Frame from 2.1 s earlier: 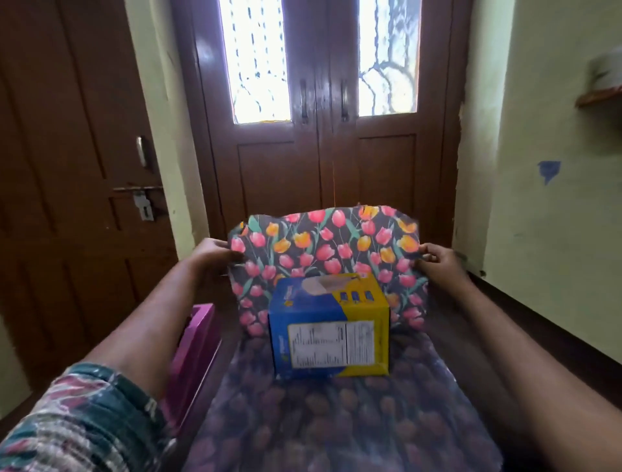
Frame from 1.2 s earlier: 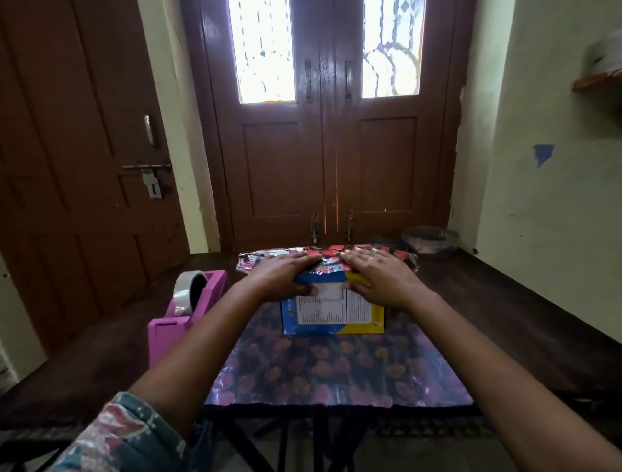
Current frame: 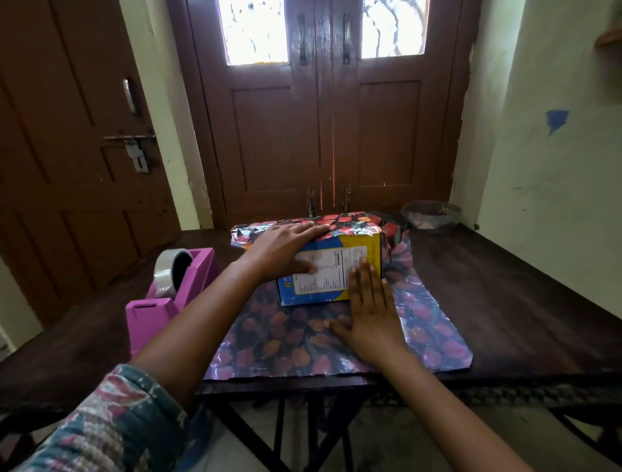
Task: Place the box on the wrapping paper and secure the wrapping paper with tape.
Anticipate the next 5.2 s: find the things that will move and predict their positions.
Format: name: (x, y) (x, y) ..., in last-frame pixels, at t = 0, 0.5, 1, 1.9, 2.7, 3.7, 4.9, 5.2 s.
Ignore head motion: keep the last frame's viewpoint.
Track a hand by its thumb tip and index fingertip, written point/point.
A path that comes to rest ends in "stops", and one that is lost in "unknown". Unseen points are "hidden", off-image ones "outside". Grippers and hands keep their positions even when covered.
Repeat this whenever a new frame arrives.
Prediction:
blue and yellow cardboard box: (329, 267) (330, 266) (330, 267) (323, 268) (317, 267) (325, 266) stops
left hand: (319, 265)/(328, 219) (317, 267)/(334, 219) (316, 268)/(335, 220) (296, 279)/(318, 234) (301, 274)/(306, 229) (161, 281)/(159, 300) (153, 305)/(158, 314) (153, 306)/(156, 321)
right hand: (326, 312)/(359, 257) (321, 313)/(344, 272) (324, 315)/(336, 276) (335, 269)/(336, 226) (321, 274)/(332, 227) stops

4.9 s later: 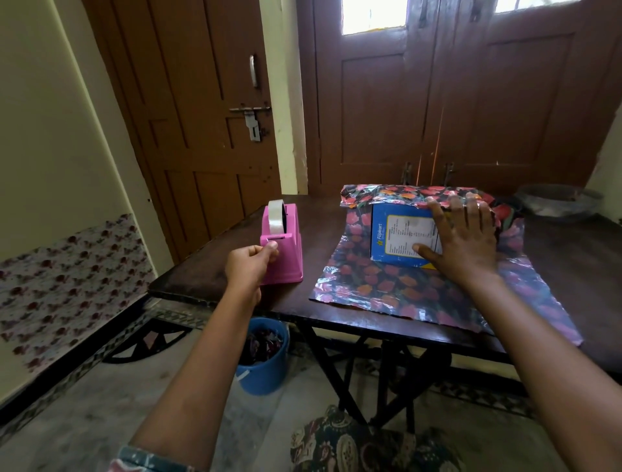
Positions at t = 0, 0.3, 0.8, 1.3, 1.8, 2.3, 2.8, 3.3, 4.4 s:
strip of clear tape: (275, 239) (274, 243) (374, 212) (421, 201) (423, 206) (419, 206) (419, 206) hidden hidden
left hand: (275, 242)/(278, 250) (274, 244)/(275, 256) (373, 211)/(376, 226) (421, 196)/(422, 212) (426, 198)/(414, 221) (415, 221)/(399, 227) (412, 210)/(406, 191) (394, 211)/(392, 188) (272, 209)/(264, 222)
right hand: (417, 247)/(436, 200) (419, 247)/(436, 200) (421, 253)/(438, 203) (419, 249)/(441, 195) (422, 247)/(447, 198) (421, 246)/(445, 202) (423, 248)/(445, 202) (414, 227)/(441, 190) (394, 241)/(397, 207)

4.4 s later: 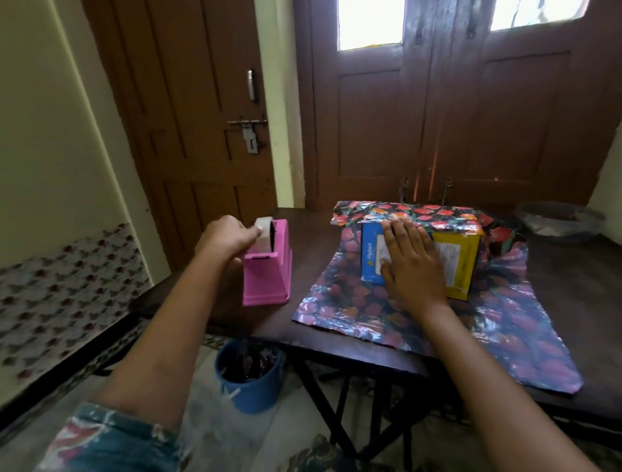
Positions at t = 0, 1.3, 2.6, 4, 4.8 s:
strip of clear tape: hidden (262, 258) (380, 220) (383, 223) hidden
left hand: (259, 227)/(251, 241) (262, 262)/(263, 270) (377, 214)/(376, 228) (380, 228)/(385, 217) (371, 225)/(372, 209)
right hand: (386, 263)/(390, 227) (385, 260)/(391, 226) (385, 261)/(391, 226) (388, 259)/(393, 221) (441, 276)/(459, 233)

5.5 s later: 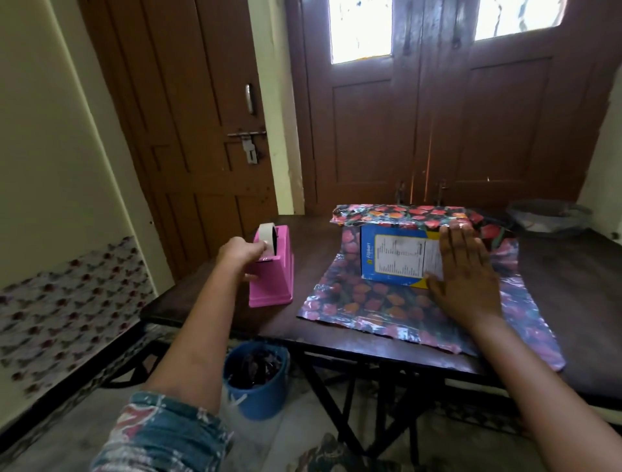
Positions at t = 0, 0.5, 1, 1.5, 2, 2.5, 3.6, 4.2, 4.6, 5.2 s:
strip of clear tape: hidden hidden (265, 263) (262, 268) (260, 268) (328, 231) (449, 226) stops
left hand: (265, 245)/(258, 255) (264, 228)/(267, 239) (263, 262)/(262, 270) (261, 268)/(259, 278) (259, 268)/(253, 277) (324, 237)/(324, 244) (443, 219)/(431, 228) (411, 232)/(390, 231) (440, 229)/(448, 219) (429, 229)/(433, 205)
right hand: (430, 273)/(446, 231) (428, 272)/(446, 233) (428, 272)/(446, 231) (428, 272)/(446, 230) (433, 272)/(449, 232) (434, 262)/(451, 224) (449, 266)/(458, 228) stops

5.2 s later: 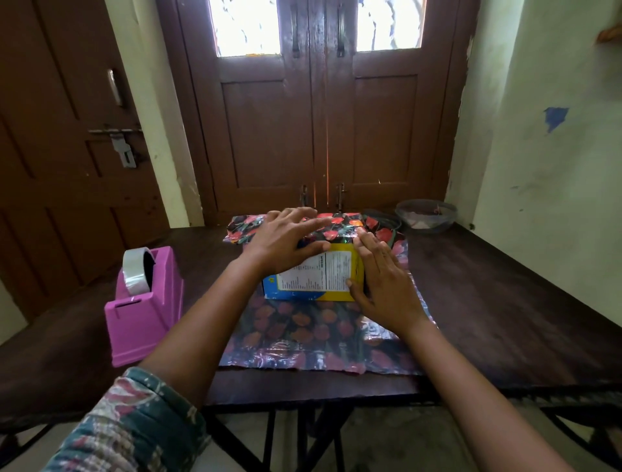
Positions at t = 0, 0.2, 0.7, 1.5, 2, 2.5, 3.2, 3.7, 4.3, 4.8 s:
blue and yellow cardboard box: (311, 269) (311, 269) (311, 269) (318, 277) (326, 289) (303, 278) (304, 270) (300, 266) stops
tulip-print wrapping paper: (317, 304) (317, 304) (317, 304) (330, 302) (340, 298) (319, 295) (298, 274) (309, 268) (304, 264) (301, 267)
left hand: (328, 241)/(330, 214) (344, 239)/(348, 226) (304, 215)/(302, 208) (295, 232)/(285, 242) (281, 241)/(282, 281) (252, 255)/(246, 231) (275, 216)/(266, 227) (259, 253)/(258, 249) (270, 230)/(272, 223) (269, 215)/(275, 213)
right hand: (348, 275)/(355, 237) (348, 275)/(355, 237) (346, 275)/(353, 243) (338, 242)/(360, 229) (337, 237)/(339, 251) (333, 235)/(317, 228) (291, 269)/(304, 230) (279, 263)/(291, 226) (277, 263)/(292, 225) (330, 212)/(322, 198)

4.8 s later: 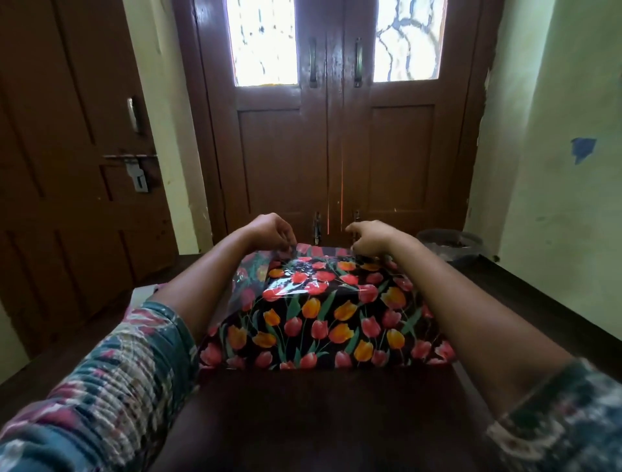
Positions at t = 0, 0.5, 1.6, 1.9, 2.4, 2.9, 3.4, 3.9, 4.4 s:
blue and yellow cardboard box: (326, 309) (326, 309) (330, 350) (329, 288) (336, 296) (334, 289) (333, 297) stops
tulip-print wrapping paper: (327, 309) (328, 305) (335, 353) (332, 290) (335, 293) (334, 286) (335, 286) (335, 287) (336, 297)
left hand: (288, 248)/(295, 247) (278, 236)/(284, 235) (303, 297)/(314, 276) (297, 274)/(304, 241) (293, 292)/(304, 264) (306, 283)/(312, 274) (309, 272)/(313, 265) (307, 273)/(312, 257) (307, 286)/(305, 258)
right hand: (354, 246)/(345, 230) (355, 240)/(351, 240) (377, 349)/(359, 274) (361, 326)/(359, 226) (361, 312)/(365, 270) (355, 296)/(353, 272) (341, 274)/(352, 271) (335, 269)/(329, 244) (334, 279)/(322, 254)

